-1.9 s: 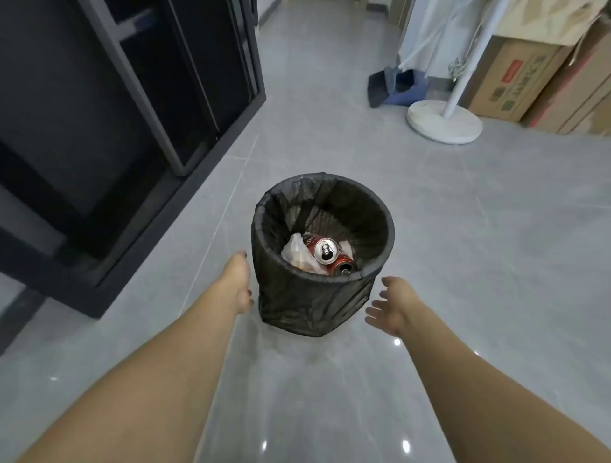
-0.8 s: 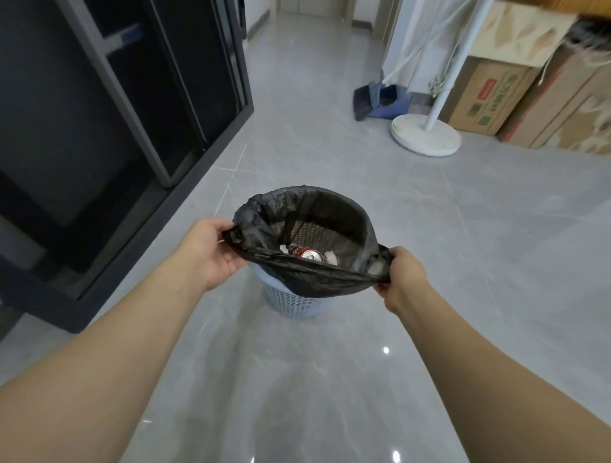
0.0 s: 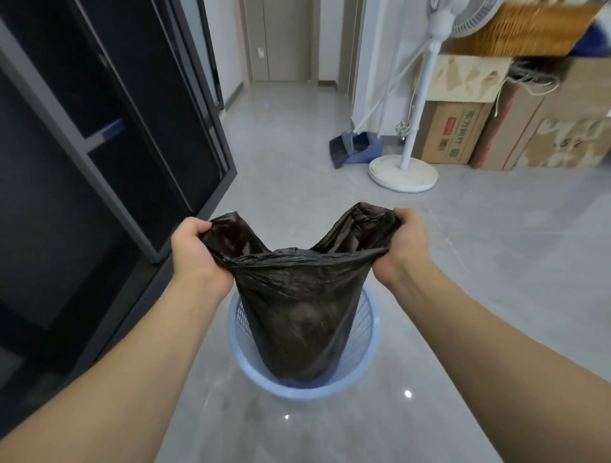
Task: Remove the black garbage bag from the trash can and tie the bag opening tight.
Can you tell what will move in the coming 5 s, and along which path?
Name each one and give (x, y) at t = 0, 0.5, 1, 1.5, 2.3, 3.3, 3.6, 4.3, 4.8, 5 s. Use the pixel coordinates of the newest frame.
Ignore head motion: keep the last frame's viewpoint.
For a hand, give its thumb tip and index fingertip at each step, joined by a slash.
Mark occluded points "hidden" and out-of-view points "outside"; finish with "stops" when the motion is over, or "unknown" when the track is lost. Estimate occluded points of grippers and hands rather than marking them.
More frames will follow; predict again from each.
black garbage bag: (301, 301) (334, 220) (515, 288) (554, 396) (572, 426) (524, 454) (521, 459) outside outside outside
left hand: (217, 225)/(230, 224) (236, 80)/(250, 82) (461, 150)/(465, 153) (441, 308)/(419, 286) (512, 361)/(512, 368) (477, 385)/(464, 394) (489, 452)/(448, 431) outside outside outside
right hand: (386, 211)/(360, 204) (484, 78)/(458, 55) outside outside outside outside/(547, 341) (575, 393)/(568, 396) outside outside outside

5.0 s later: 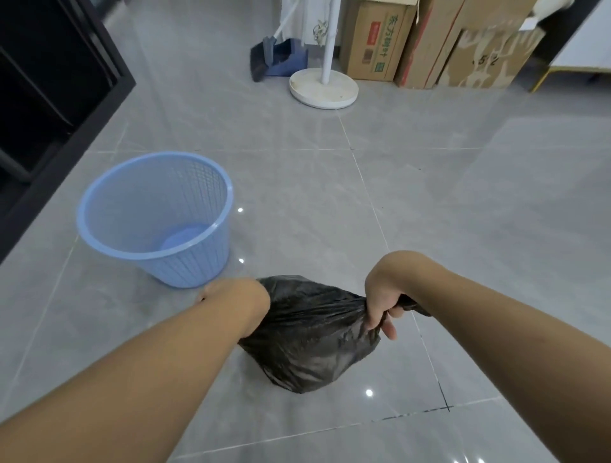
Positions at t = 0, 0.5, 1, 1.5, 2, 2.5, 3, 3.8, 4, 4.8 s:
black garbage bag: (307, 329) (316, 253) (306, 296) (298, 295) (292, 299) (280, 306) (278, 280) (293, 300) (296, 315) (310, 311)
left hand: (227, 333)/(217, 332) (256, 250)/(257, 230) (247, 327)/(252, 331) (247, 320)/(242, 320) (224, 264)/(225, 269) (278, 240)/(280, 245) (271, 206)/(278, 215) (285, 212)/(287, 217) (279, 224)/(283, 230) (286, 223)/(294, 226)
right hand: (370, 326)/(395, 335) (368, 257)/(372, 274) (345, 277)/(328, 267) (294, 275)/(280, 271) (278, 294)/(260, 283) (288, 302)/(280, 301) (291, 263)/(283, 254) (278, 273)/(270, 276) (280, 300)/(277, 298) (308, 292)/(314, 296)

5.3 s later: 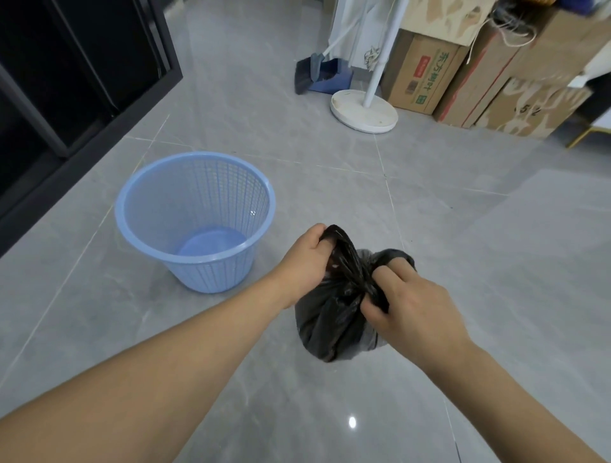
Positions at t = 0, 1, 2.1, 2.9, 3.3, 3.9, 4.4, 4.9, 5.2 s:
black garbage bag: (339, 305) (330, 350) (341, 359) (356, 344) (348, 343) (343, 349) (337, 345) (341, 347) (347, 339)
left hand: (334, 235)/(340, 247) (316, 270)/(319, 284) (330, 305)/(332, 299) (335, 331)/(336, 323) (313, 309)/(315, 298) (309, 305)/(312, 304) (295, 301)/(273, 326) (297, 315)/(277, 332) (306, 348)/(285, 346)
right hand: (367, 296)/(386, 301) (358, 317)/(348, 310) (355, 323)/(350, 336) (373, 299)/(368, 312) (370, 315)/(355, 313) (370, 308)/(361, 307) (360, 308)/(382, 326) (364, 337)/(402, 353) (376, 297)/(370, 312)

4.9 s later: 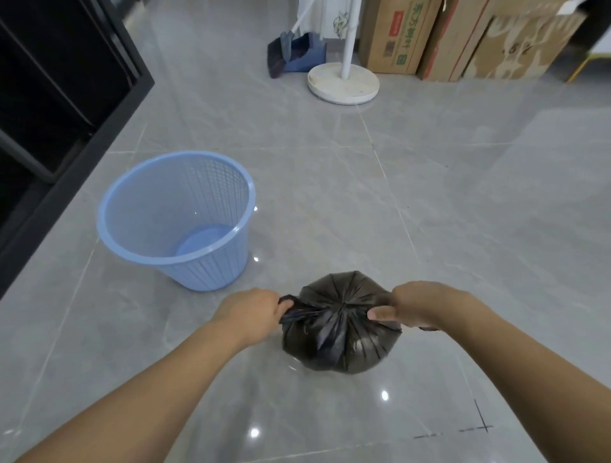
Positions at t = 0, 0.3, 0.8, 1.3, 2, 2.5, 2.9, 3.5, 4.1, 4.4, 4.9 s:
black garbage bag: (341, 323) (342, 312) (318, 339) (324, 268) (322, 320) (329, 341) (320, 314) (317, 317) (315, 314) (315, 312) (307, 314)
left hand: (292, 298)/(275, 317) (300, 328)/(280, 329) (283, 267)/(282, 275) (285, 250)/(287, 263) (300, 288)/(286, 270) (298, 298)/(302, 291) (284, 310)/(288, 284) (302, 302)/(302, 304) (288, 304)/(288, 321) (279, 299)/(280, 310) (284, 299)/(279, 290)
right hand: (363, 309)/(404, 319) (367, 268)/(361, 283) (309, 310)/(327, 332) (346, 298)/(339, 295) (332, 301)/(338, 303) (321, 311)/(327, 318) (335, 296)/(327, 307) (323, 288)/(318, 284) (350, 285)/(329, 272) (355, 272)/(333, 271) (325, 288)/(320, 288)

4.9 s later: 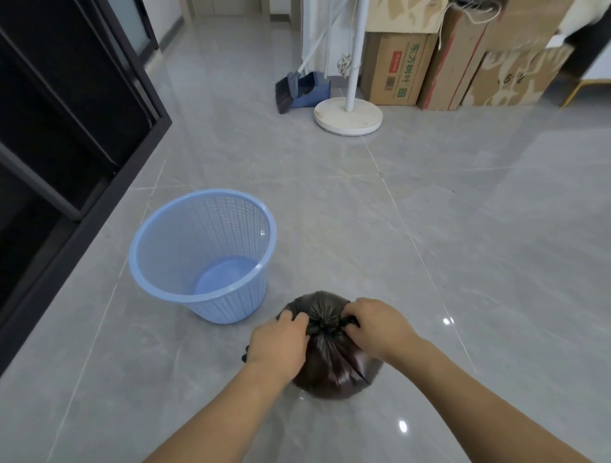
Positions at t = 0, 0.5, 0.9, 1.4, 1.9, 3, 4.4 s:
black garbage bag: (331, 347) (396, 67) hidden hidden hidden hidden hidden
left hand: (307, 332)/(302, 323) (332, 63)/(351, 63) unknown
right hand: (348, 320)/(342, 319) (454, 42)/(431, 57) unknown

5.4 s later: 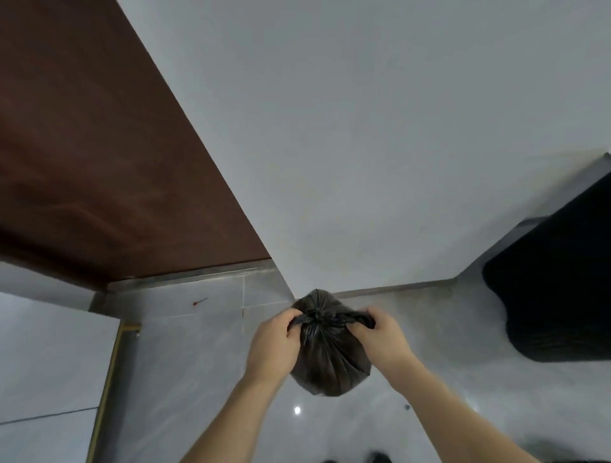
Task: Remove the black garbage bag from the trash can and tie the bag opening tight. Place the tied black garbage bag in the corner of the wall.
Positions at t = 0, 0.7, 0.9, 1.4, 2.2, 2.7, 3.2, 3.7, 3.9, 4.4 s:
black garbage bag: (327, 346) (320, 318) (325, 315) (317, 328) (317, 328) hidden hidden hidden hidden hidden
left hand: (296, 319)/(306, 312) (306, 316)/(306, 305) (311, 309)/(307, 296) (294, 181)/(277, 141) unknown
right hand: (350, 322)/(349, 323) (335, 317)/(333, 309) (342, 311)/(344, 305) (394, 214)/(404, 178) unknown

